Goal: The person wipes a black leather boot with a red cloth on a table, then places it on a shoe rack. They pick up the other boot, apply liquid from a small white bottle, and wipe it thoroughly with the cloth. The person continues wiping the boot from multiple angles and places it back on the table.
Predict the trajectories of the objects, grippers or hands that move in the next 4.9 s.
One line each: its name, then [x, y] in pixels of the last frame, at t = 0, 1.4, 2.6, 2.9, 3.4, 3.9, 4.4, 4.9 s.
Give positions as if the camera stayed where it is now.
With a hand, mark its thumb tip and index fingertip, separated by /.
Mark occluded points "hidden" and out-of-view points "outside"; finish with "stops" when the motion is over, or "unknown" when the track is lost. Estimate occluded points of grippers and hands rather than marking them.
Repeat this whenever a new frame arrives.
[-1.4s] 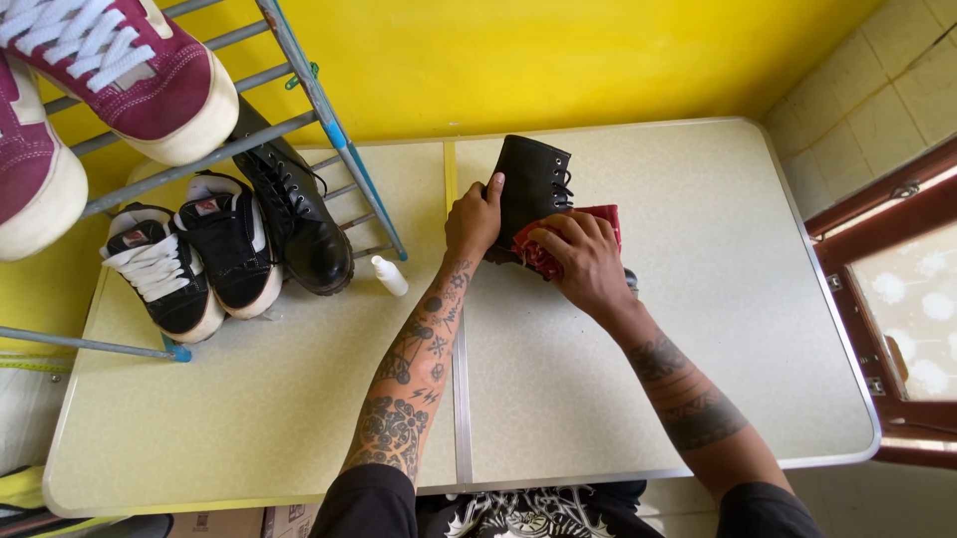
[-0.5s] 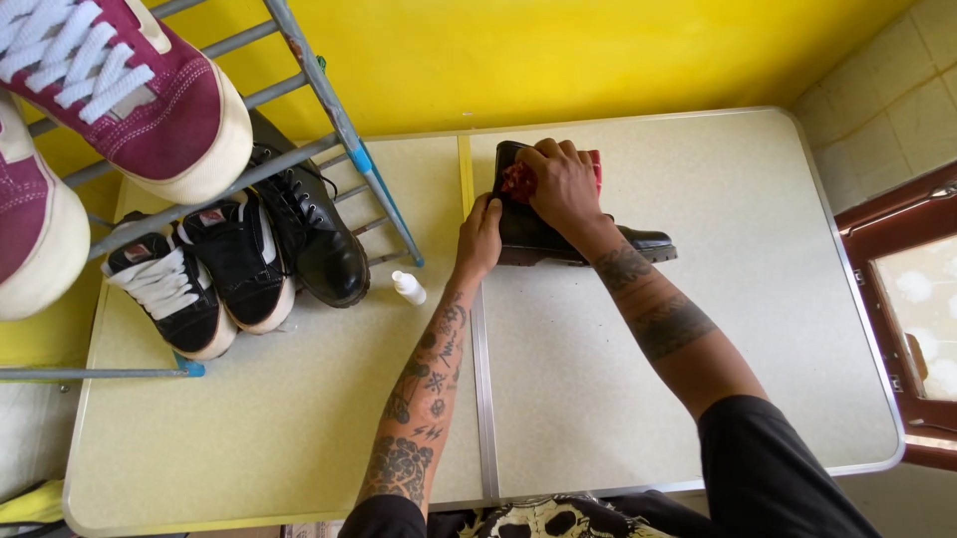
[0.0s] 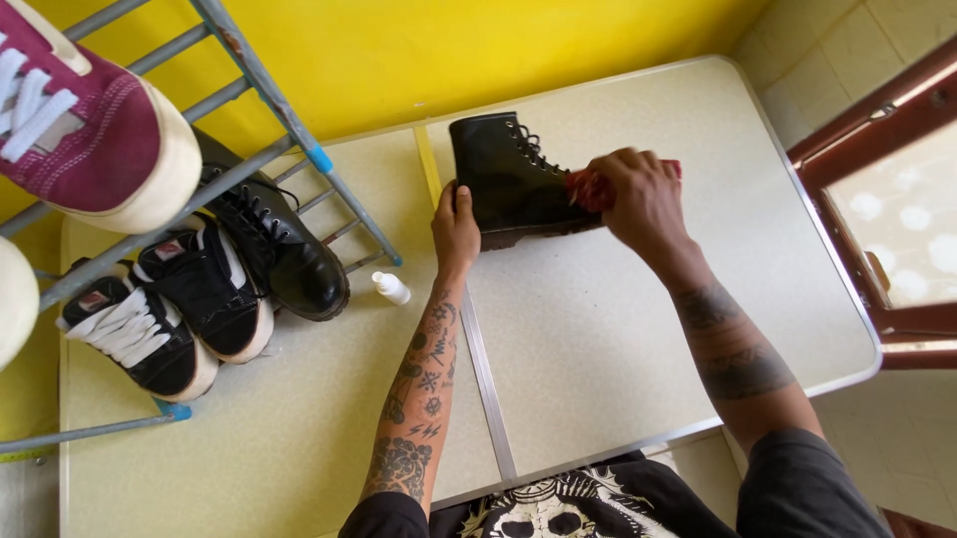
black leather boot: [516, 194] [526, 193] [532, 199] [508, 178] [529, 194] [531, 206] [536, 207] [529, 201]
red cloth: [606, 187] [482, 141] [494, 165] [495, 208] [480, 164] [541, 193] [527, 196] [513, 170]
left hand: [460, 184]/[457, 180] [450, 181]/[466, 184] [460, 175]/[468, 187] [436, 173]/[455, 187] [460, 189]/[472, 189] [474, 175]/[483, 158] [467, 174]/[492, 188] [448, 156]/[494, 171]
right hand: [612, 196]/[592, 171] [481, 172]/[488, 108] [503, 188]/[497, 149] [498, 225]/[490, 182] [486, 184]/[482, 131] [522, 205]/[526, 150] [521, 213]/[525, 160] [507, 187]/[511, 143]

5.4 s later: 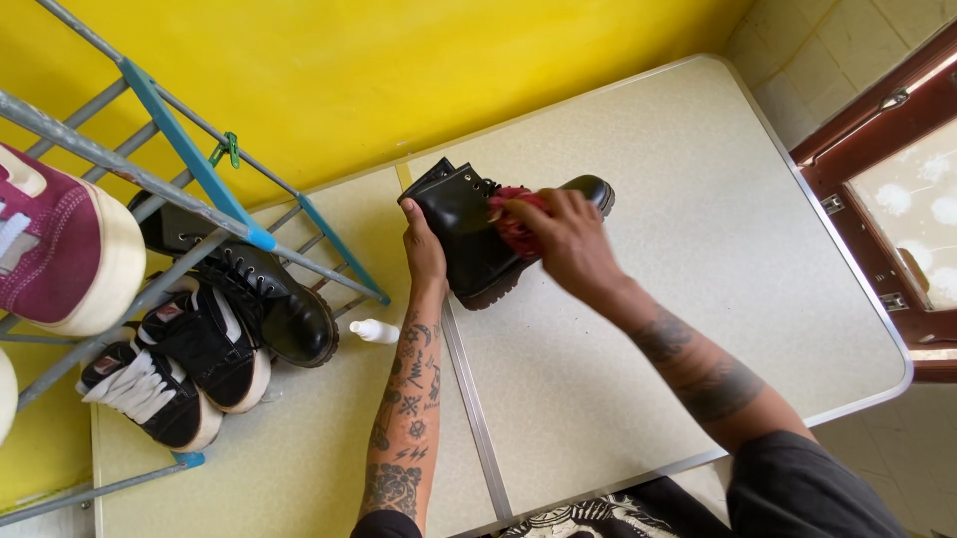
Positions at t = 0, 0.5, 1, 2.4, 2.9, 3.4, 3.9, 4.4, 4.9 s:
black leather boot: [486, 236] [478, 222] [479, 216] [515, 227] [518, 229] [512, 228] [506, 225] [505, 226] [491, 220]
red cloth: [517, 218] [539, 226] [532, 231] [601, 237] [610, 216] [599, 222] [586, 240] [606, 228] [519, 255]
left hand: [406, 202]/[444, 206] [391, 203]/[416, 206] [443, 217]/[422, 220] [452, 201]/[454, 217] [457, 202]/[458, 228] [450, 200]/[455, 227] [449, 201]/[453, 224] [450, 201]/[453, 225] [437, 211]/[446, 219]
right hand: [534, 232]/[509, 204] [553, 227]/[528, 203] [553, 239]/[523, 214] [618, 241]/[578, 226] [623, 238]/[593, 208] [617, 235]/[575, 203] [606, 246]/[559, 220] [631, 239]/[593, 205] [539, 266]/[501, 238]

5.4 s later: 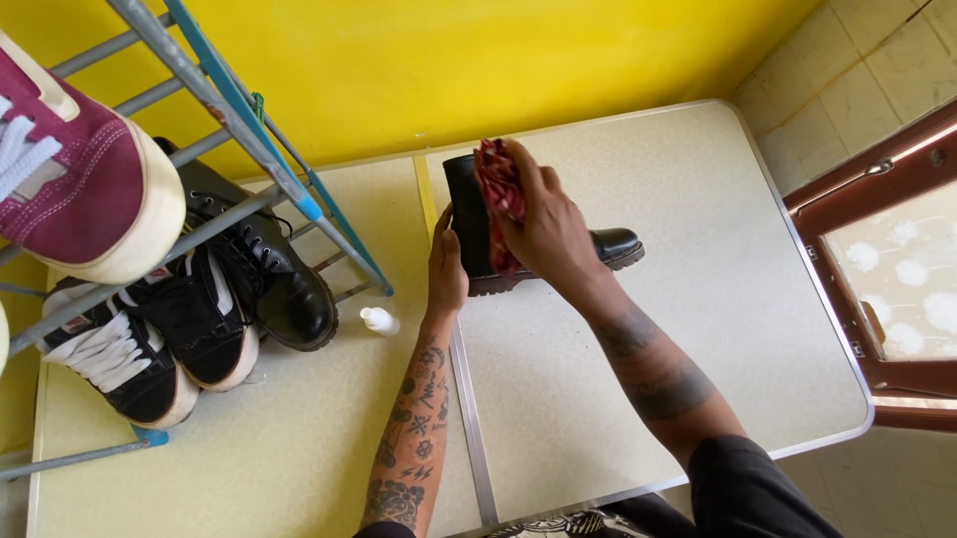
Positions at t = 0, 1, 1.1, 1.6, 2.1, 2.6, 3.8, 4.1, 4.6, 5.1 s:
black leather boot: [516, 236] [519, 242] [517, 245] [515, 248] [530, 266] [497, 239] [468, 231] [464, 241] [516, 250] [533, 255]
red cloth: [499, 194] [481, 207] [483, 219] [503, 200] [495, 236] [485, 281] [495, 266] [538, 241] [534, 284] [556, 273]
left hand: [447, 226]/[451, 203] [446, 232]/[453, 212] [446, 233]/[453, 214] [448, 236]/[460, 230] [474, 241]/[484, 226] [428, 217]/[457, 227] [409, 216]/[427, 219] [415, 212]/[429, 217] [498, 257]/[503, 229] [480, 325]/[496, 211]
right hand: [499, 217]/[508, 145] [478, 222]/[488, 171] [479, 239]/[489, 190] [491, 217]/[510, 164] [492, 257]/[503, 199] [490, 307]/[482, 248] [487, 273]/[483, 247] [530, 241]/[530, 214] [538, 295]/[517, 265] [565, 290]/[542, 257]

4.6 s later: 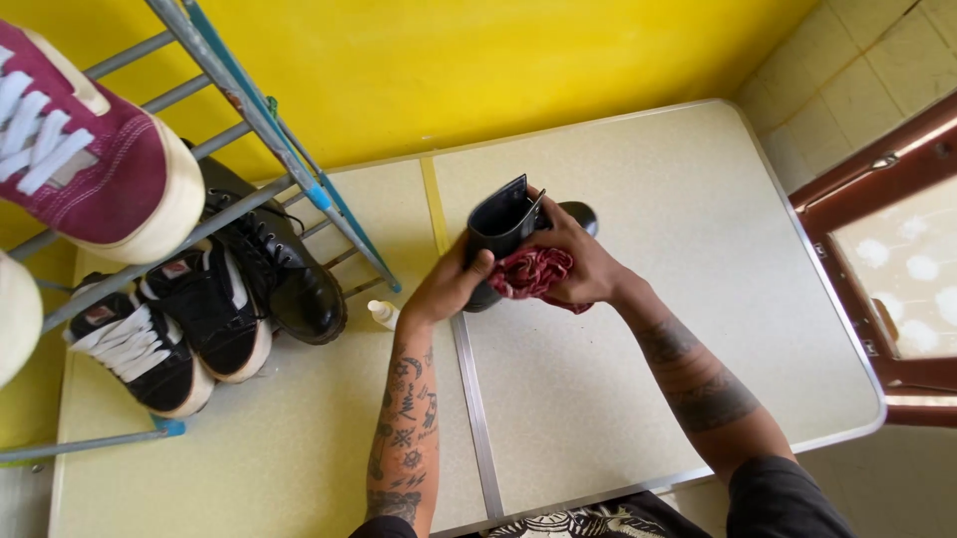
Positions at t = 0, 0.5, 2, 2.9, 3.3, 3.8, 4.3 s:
black leather boot: [516, 242] [532, 250] [507, 203] [548, 192] [542, 227] [543, 221] [533, 220]
red cloth: [534, 275] [555, 267] [556, 232] [579, 216] [590, 199] [559, 217] [582, 212]
left hand: [498, 248]/[502, 223] [481, 314]/[495, 206] [479, 200]/[440, 177] [529, 187]/[490, 155] [517, 214]/[494, 192] [511, 206]/[477, 163] [488, 204]/[469, 162]
right hand: [537, 286]/[517, 257] [563, 283]/[541, 251] [544, 250]/[551, 214] [565, 208]/[573, 194] [588, 177]/[594, 177] [549, 220]/[558, 191] [584, 199]/[590, 185]

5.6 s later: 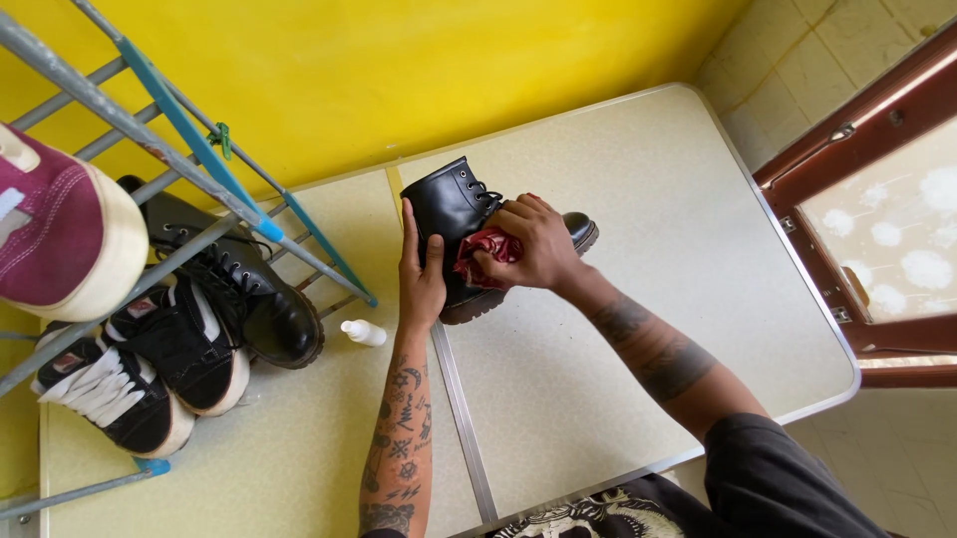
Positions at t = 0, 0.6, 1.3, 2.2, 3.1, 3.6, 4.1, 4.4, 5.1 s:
black leather boot: [478, 239] [508, 256] [492, 251] [493, 240] [477, 194] [483, 206] stops
red cloth: [487, 256] [586, 217] [480, 241] [546, 261] [514, 222] [524, 242] [610, 236] [608, 238] [587, 235]
small white bottle: [363, 332] [363, 332] [363, 332] [363, 332] [371, 310] [409, 287] [446, 296] [458, 296] [401, 303]
left hand: [434, 233]/[401, 197] [468, 249]/[437, 201] [434, 231]/[418, 198] [453, 235]/[428, 203] [383, 312]/[360, 302] [395, 291]/[396, 263] [465, 276]/[465, 296] [477, 279]/[469, 309] [408, 304]/[400, 290]
right hand: [476, 257]/[488, 235] [579, 204]/[590, 216] [459, 255]/[471, 222] [522, 257]/[515, 202] [495, 178]/[505, 195] [507, 189]/[513, 211] [625, 191]/[622, 216] [615, 195]/[612, 219] [590, 203]/[590, 209]

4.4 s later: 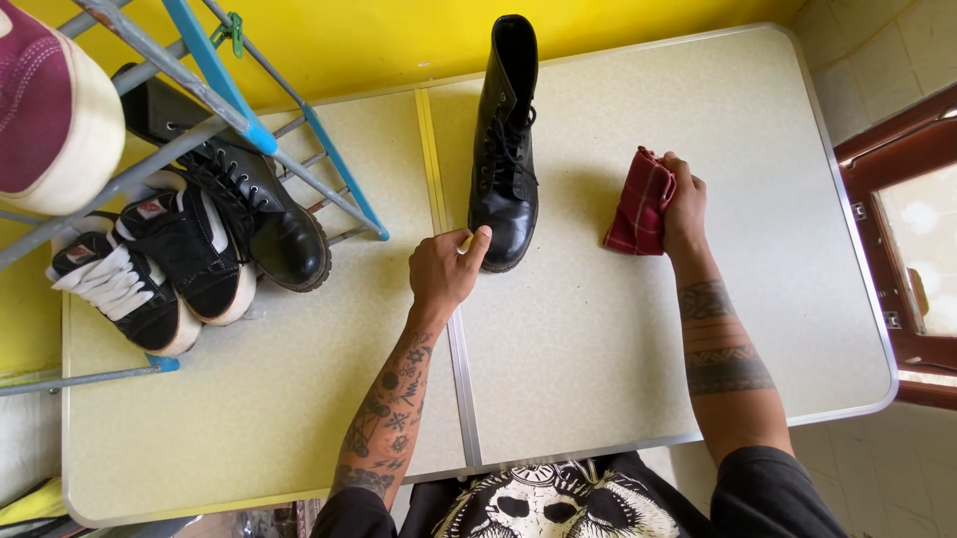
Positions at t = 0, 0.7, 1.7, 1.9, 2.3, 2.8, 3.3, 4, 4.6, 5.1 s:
black leather boot: [505, 151] [505, 151] [505, 151] [505, 151] [505, 151] [508, 182] [510, 174] [514, 187] [517, 181] [522, 181]
red cloth: [640, 205] [617, 197] [514, 246] [523, 238] [505, 236] [532, 239] [552, 255] [529, 271] [559, 223] [590, 199]
small white bottle: [464, 245] [399, 245] [379, 268] stops
left hand: [486, 230]/[475, 260] [409, 246]/[403, 230] [379, 272]/[346, 245] [351, 295]/[317, 247] [529, 165]/[477, 66] [537, 149]/[473, 83] [534, 171]/[473, 115] [516, 157]/[451, 105] [514, 155]/[453, 122] [515, 155]/[453, 117]
right hand: [658, 156]/[649, 183] [628, 162]/[626, 168] [531, 267]/[507, 223] [536, 265]/[515, 216] [530, 251]/[496, 206] [528, 250]/[535, 213] [527, 291]/[537, 257] [524, 289]/[541, 254] [546, 225]/[578, 207] [571, 187]/[605, 179]

